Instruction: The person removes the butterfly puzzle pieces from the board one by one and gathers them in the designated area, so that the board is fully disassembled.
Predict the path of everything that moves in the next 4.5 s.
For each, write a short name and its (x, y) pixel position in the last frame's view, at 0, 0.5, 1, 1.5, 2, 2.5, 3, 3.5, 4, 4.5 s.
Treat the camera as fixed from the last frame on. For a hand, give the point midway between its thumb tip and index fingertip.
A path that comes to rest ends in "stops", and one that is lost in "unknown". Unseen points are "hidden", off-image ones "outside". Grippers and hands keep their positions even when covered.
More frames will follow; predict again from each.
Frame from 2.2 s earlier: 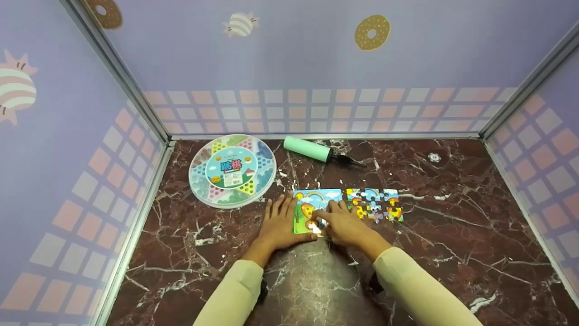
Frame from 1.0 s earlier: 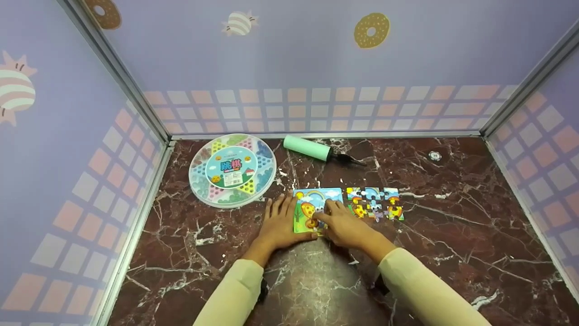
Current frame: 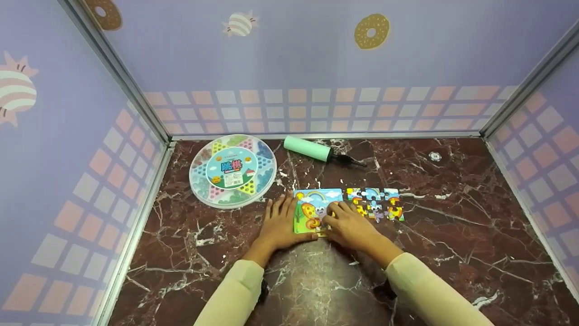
purple and orange jigsaw piece: (325, 226) (333, 226) (345, 225) (367, 227) (381, 230) (382, 230) (381, 230) (381, 230) (381, 231) hidden
right hand: (319, 224) (330, 223) (342, 224) (360, 224) (373, 227) (373, 228) (374, 229) (373, 228) (368, 225) (346, 219)

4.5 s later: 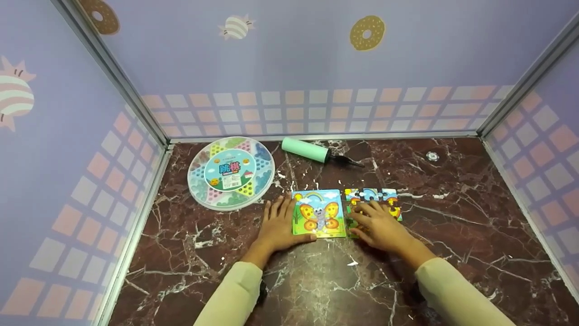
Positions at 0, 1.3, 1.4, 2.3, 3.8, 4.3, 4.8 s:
green and orange corner jigsaw piece: (337, 230) (333, 227) (333, 227) (332, 226) (365, 228) (382, 229) (397, 232)
right hand: (345, 220) (322, 222) (322, 222) (322, 224) (355, 222) (371, 224) (387, 227)

